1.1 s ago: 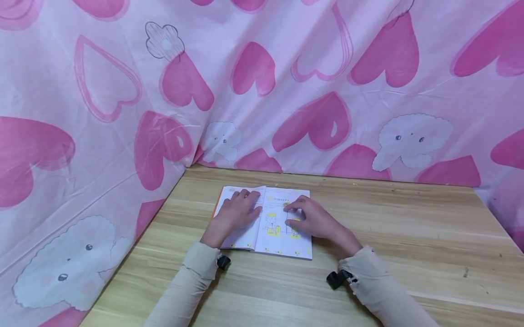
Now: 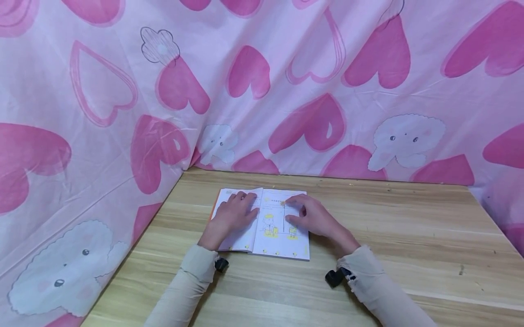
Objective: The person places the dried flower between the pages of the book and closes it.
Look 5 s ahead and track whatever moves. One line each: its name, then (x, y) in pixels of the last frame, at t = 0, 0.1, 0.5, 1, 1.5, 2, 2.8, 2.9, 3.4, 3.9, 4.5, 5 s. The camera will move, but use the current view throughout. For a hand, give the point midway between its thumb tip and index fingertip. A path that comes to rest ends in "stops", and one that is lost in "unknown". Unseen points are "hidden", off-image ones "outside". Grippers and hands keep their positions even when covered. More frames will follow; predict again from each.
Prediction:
orange-covered book: (259, 223) (259, 223) (259, 223) (259, 222) (264, 221) (266, 219) (272, 218) (274, 218) (279, 218) (281, 220) stops
left hand: (257, 204) (256, 204) (236, 204) (236, 201) (245, 190) (248, 184) (262, 187) (268, 192) (280, 199) (287, 197) (303, 209) (309, 215)
right hand: (288, 211) (293, 208) (304, 205) stops

